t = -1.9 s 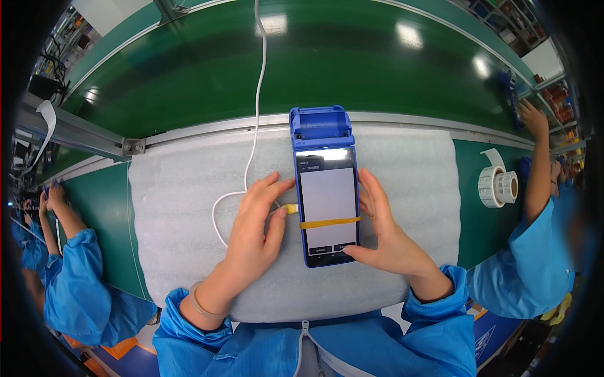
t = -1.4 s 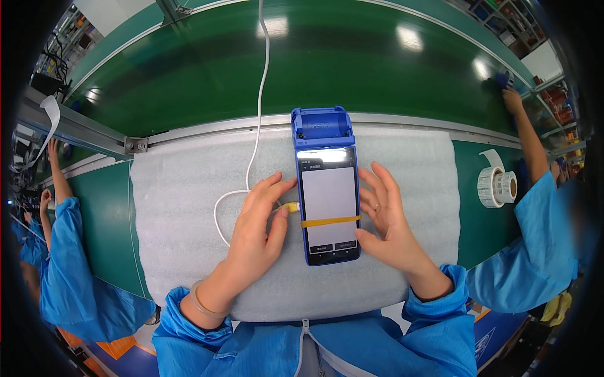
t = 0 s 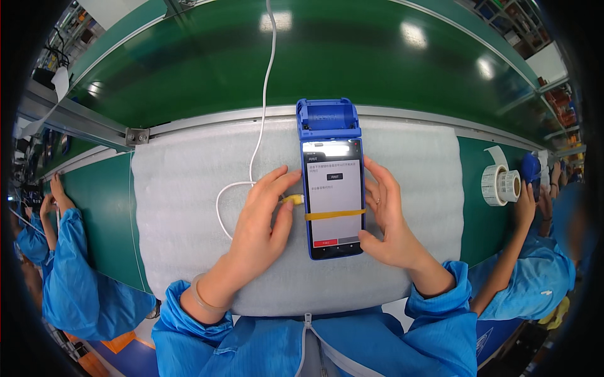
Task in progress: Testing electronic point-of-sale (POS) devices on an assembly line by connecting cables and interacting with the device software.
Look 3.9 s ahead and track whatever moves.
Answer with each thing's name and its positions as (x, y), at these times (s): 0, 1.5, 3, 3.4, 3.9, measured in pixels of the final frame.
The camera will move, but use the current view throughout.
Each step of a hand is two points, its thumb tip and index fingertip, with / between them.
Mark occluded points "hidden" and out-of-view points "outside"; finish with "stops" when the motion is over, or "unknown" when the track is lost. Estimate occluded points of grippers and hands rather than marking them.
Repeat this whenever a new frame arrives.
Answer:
blue POS terminal with yellow rubber band: (332, 181) (333, 182) (335, 179) (327, 170) (360, 84)
left hand: (288, 206)/(297, 178) (288, 206)/(303, 180) (302, 208)/(312, 193) (300, 205)/(306, 194) (313, 206)/(318, 205)
right hand: (365, 232)/(372, 162) (336, 249)/(362, 182) (370, 177)/(350, 162) (364, 169)/(344, 155) (378, 77)/(365, 69)

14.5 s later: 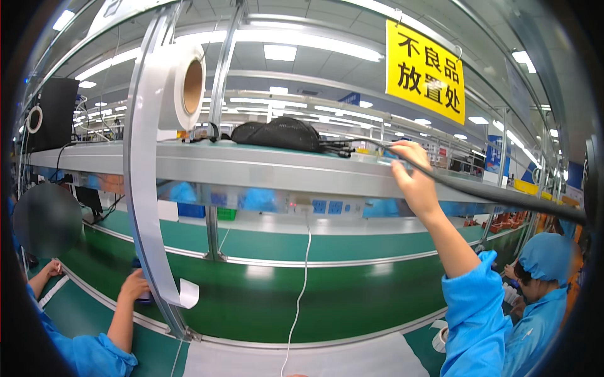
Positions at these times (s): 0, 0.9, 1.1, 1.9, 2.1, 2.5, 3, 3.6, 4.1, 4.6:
white USB cable with yellow plug: (293, 330) (290, 347) (285, 362) (286, 366) (279, 365) (281, 365) (281, 362) (287, 361) (289, 366) (282, 371)
black fabric pouch: (277, 135) (316, 139) (355, 144) hidden hidden hidden (381, 141) stops
black braided cable: (453, 184) (446, 222) (464, 214) (509, 180) (466, 193) (334, 218) (243, 228) stops
left hand: outside outside outside outside outside/(298, 376) outside (287, 376)/outside outside/(315, 368) outside/(311, 374) outside
right hand: (394, 163)/(393, 150) (361, 144)/(330, 142) (396, 149)/(371, 145) (549, 235)/(539, 164) (540, 239)/(516, 191) (482, 229)/(466, 215) (501, 180)/(499, 164) (330, 370)/(329, 364) (331, 373)/(327, 374) outside/(319, 376)

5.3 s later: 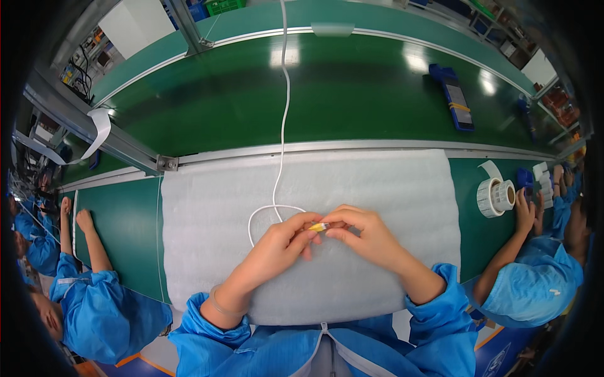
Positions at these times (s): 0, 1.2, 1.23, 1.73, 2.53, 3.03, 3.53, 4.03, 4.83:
white USB cable with yellow plug: (275, 198) (276, 192) (275, 190) (277, 190) (280, 183) (284, 183) (284, 192) (287, 185) (291, 184)
black braided cable: outside outside outside outside outside outside outside outside (374, 13)
left hand: (318, 236)/(320, 227) (316, 238)/(308, 237) (316, 238)/(308, 236) (308, 229)/(303, 232) (318, 217)/(318, 220) (322, 217)/(319, 219) (328, 228)/(320, 232) (333, 226)/(329, 223) (337, 213)/(332, 218)
right hand: (330, 233)/(326, 228) (319, 230)/(317, 228) (319, 231)/(317, 228) (318, 230)/(316, 229) (321, 226)/(317, 216) (325, 222)/(322, 219) (360, 185)/(358, 169) (445, 162)/(454, 144) unknown

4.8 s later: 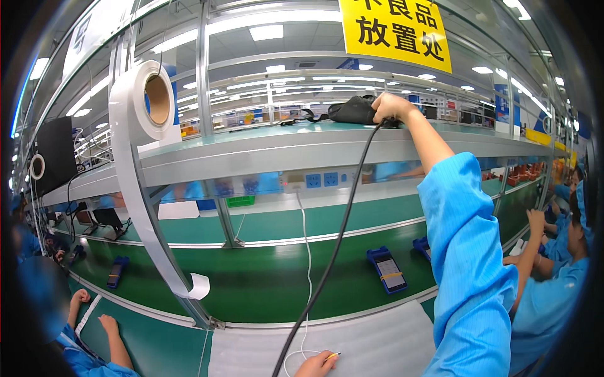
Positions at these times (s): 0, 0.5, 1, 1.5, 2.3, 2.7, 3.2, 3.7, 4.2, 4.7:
black fabric pouch: (361, 111) (301, 113) (256, 116) (227, 119) hidden hidden hidden hidden hidden hidden
black braided cable: (342, 236) (248, 239) (194, 245) (157, 267) (110, 270) (110, 270) (110, 270) hidden hidden hidden
blue POS terminal with crossed rubber bands: (422, 248) hidden hidden hidden (431, 260) (420, 263) (368, 329) (354, 348) (352, 344) (355, 342)
left hand: (336, 356)/(333, 362) (338, 355)/(334, 356) (339, 353)/(337, 353) (345, 357)/(342, 360) (344, 363)/(343, 364) (341, 363)/(340, 363) (334, 357)/(339, 362) (340, 367)/(345, 371) (336, 365)/(336, 366) (336, 364)/(337, 367)
right hand: (378, 122)/(380, 119) (295, 112)/(293, 110) (228, 119)/(233, 116) (206, 97)/(229, 104) (441, 249)/(447, 250) (429, 253)/(424, 258) (389, 323)/(379, 323) (377, 340)/(364, 344) stops

